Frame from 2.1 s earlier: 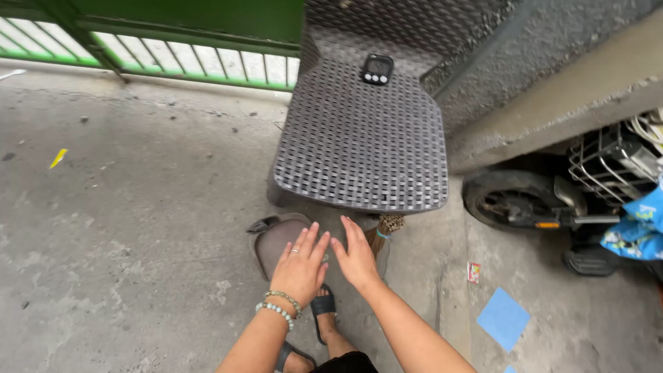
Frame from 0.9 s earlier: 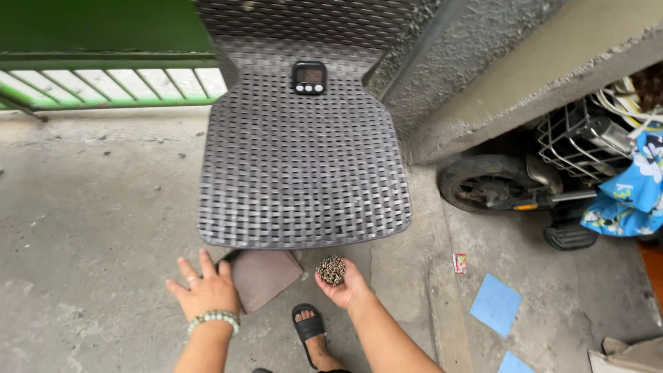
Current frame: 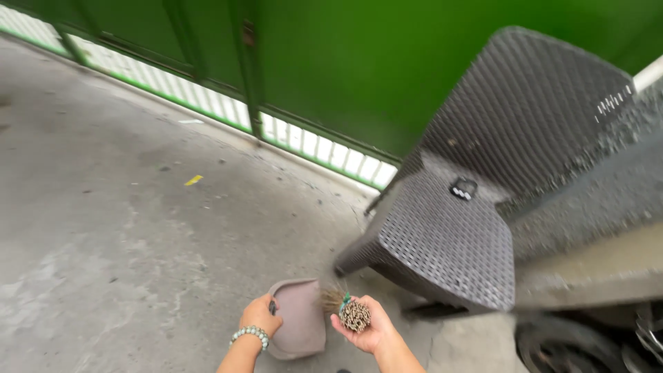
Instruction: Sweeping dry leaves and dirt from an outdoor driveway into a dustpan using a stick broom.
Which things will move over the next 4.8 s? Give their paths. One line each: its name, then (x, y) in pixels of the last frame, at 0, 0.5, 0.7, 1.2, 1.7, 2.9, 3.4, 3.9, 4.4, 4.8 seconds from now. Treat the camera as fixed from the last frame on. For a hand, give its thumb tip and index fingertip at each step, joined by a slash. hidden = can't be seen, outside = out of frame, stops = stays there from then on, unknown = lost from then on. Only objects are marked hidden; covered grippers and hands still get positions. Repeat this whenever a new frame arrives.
stick broom with green band: (348, 310) (237, 318) (188, 304) (184, 298) (201, 311) outside outside outside outside hidden
pinkish dustpan with long black handle: (296, 317) (217, 330) (184, 344) (160, 372) (179, 339) outside outside outside outside outside
left hand: (273, 321)/(275, 310) (150, 362)/(135, 343) (100, 369)/(66, 357) outside outside outside outside unknown
right hand: (356, 301)/(349, 298) (256, 309)/(251, 298) (220, 305)/(212, 281) (207, 313)/(206, 307) (212, 319)/(212, 322) outside outside outside outside unknown

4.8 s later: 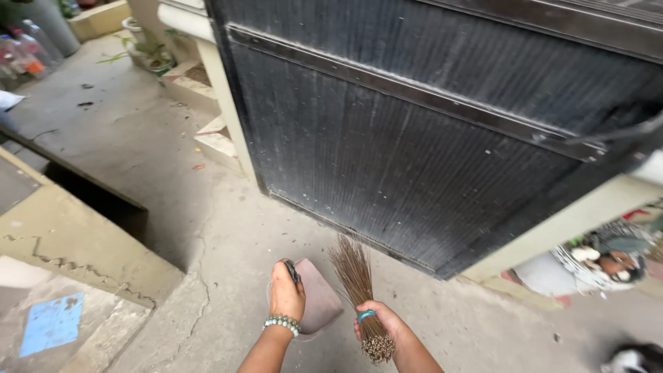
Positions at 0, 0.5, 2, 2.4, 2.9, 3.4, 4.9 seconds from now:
stick broom with green band: (362, 297) (318, 239) (137, 88) (99, 61) (76, 53) (59, 32) (63, 23)
pinkish dustpan with long black handle: (313, 298) (281, 251) (112, 102) (87, 79) (39, 53) (12, 31) outside
left hand: (294, 281)/(289, 264) (256, 250)/(247, 232) (98, 109)/(83, 99) (74, 87)/(57, 78) (28, 63)/(12, 52) (5, 40)/outside outside
right hand: (362, 308)/(358, 318) (322, 247)/(321, 257) (144, 92)/(148, 99) (100, 63)/(105, 73) (78, 56)/(82, 62) (60, 34)/(65, 40) (61, 26)/(65, 30)

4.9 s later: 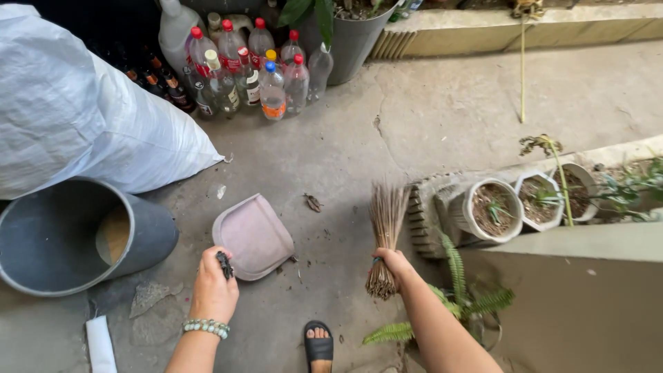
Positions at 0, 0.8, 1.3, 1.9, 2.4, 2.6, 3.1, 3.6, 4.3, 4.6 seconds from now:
stick broom with green band: (386, 238) (349, 258) (281, 247) (214, 287) (220, 219) (220, 267) (244, 236) (242, 291) (231, 315) (206, 278)
pinkish dustpan with long black handle: (253, 238) (221, 238) (189, 249) (135, 254) (134, 273) (128, 286) (140, 318) (133, 343) (128, 370) outside
left hand: (227, 279)/(225, 253) (185, 298)/(175, 279) (156, 329)/(138, 320) (151, 326)/(129, 308) (143, 340)/(118, 327) (143, 346)/(117, 331) outside outside outside outside
right hand: (378, 255)/(377, 258) (341, 283)/(355, 265) (282, 285)/(292, 240) (250, 311)/(238, 281) (234, 246)/(234, 220) (257, 281)/(239, 262) (262, 269)/(259, 236) (284, 317)/(263, 278) (283, 337)/(255, 303) (238, 303)/(216, 261)

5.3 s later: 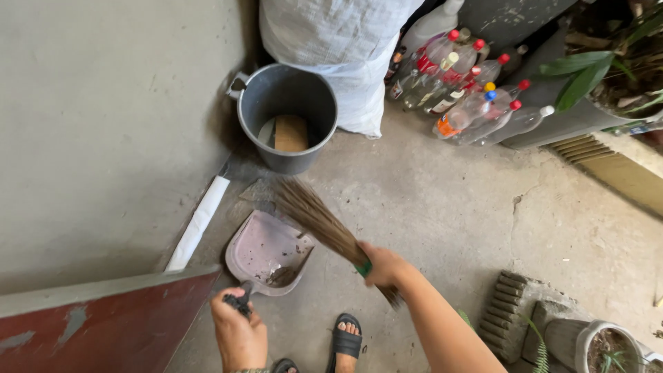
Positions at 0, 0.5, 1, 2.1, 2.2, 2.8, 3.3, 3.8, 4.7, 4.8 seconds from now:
stick broom with green band: (337, 238) (343, 278) (340, 296) (399, 315) (393, 302) (388, 262) (348, 282) (325, 281) (543, 211) (563, 202)
pinkish dustpan with long black handle: (268, 253) (260, 261) (270, 270) (283, 287) (281, 283) (269, 263) (268, 253) (265, 253) (478, 181) (479, 169)
left hand: (247, 317)/(236, 295) (253, 324)/(243, 295) (273, 344)/(270, 311) (256, 355)/(256, 327) (259, 354)/(259, 322) (248, 334)/(243, 305) (259, 324)/(254, 290) (269, 318)/(264, 285) (330, 261)/(293, 242) (270, 274)/(196, 268)
right hand: (373, 285)/(358, 241) (386, 322)/(364, 281) (361, 346)/(358, 307) (398, 359)/(412, 324) (386, 341)/(397, 317) (385, 297)/(398, 271) (381, 330)/(367, 285) (362, 322)/(348, 288) (574, 294)/(556, 222) (606, 290)/(572, 213)

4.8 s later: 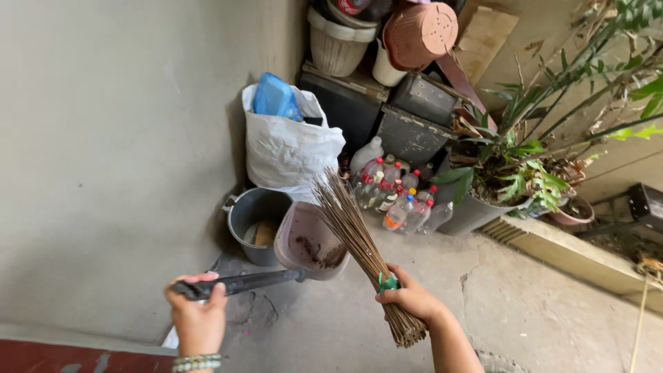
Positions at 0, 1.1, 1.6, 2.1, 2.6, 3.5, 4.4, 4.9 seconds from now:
stick broom with green band: (369, 259) (303, 222) (303, 219) (418, 242) (527, 310) (518, 356) outside outside
pinkish dustpan with long black handle: (310, 243) (246, 200) (250, 200) (349, 246) (495, 245) (514, 300) outside outside
left hand: (220, 290)/(191, 281) (151, 270)/(165, 295) (142, 288)/(155, 303) (321, 200)/(297, 174) (477, 220)/(486, 198) (567, 288)/(598, 292) outside outside
right hand: (384, 298)/(383, 266) (318, 258)/(323, 230) (325, 258)/(323, 232) (442, 287)/(434, 256) (531, 337)/(533, 327) (496, 365)/outside outside outside

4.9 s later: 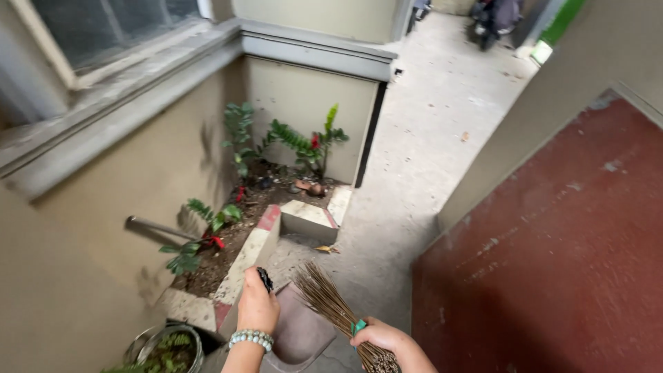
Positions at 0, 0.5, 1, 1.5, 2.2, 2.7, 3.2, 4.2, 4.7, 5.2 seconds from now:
stick broom with green band: (343, 316) (387, 265) (425, 201) (438, 161) (456, 112) (473, 85) (476, 73) (495, 49) (493, 37) (479, 29)
pinkish dustpan with long black handle: (298, 327) (354, 248) (399, 181) (417, 136) (442, 100) (458, 74) (465, 55) (485, 38) (484, 23) (473, 19)
left hand: (268, 295)/(258, 273) (332, 225)/(327, 207) (383, 163)/(378, 151) (408, 120)/(405, 109) (433, 90)/(431, 80) (451, 68)/(450, 59) (459, 50)/(460, 42) (479, 34)/(479, 28) (478, 20)/(478, 15) (467, 16)/(465, 10)
right hand: (356, 339)/(356, 336) (393, 281)/(393, 280) (430, 212)/(430, 214) (439, 171)/(439, 173) (457, 118)/(455, 122) (476, 89)/(473, 93) (476, 77)/(475, 80) (496, 50)/(496, 55) (493, 38)/(493, 43) (482, 31)/(480, 34)

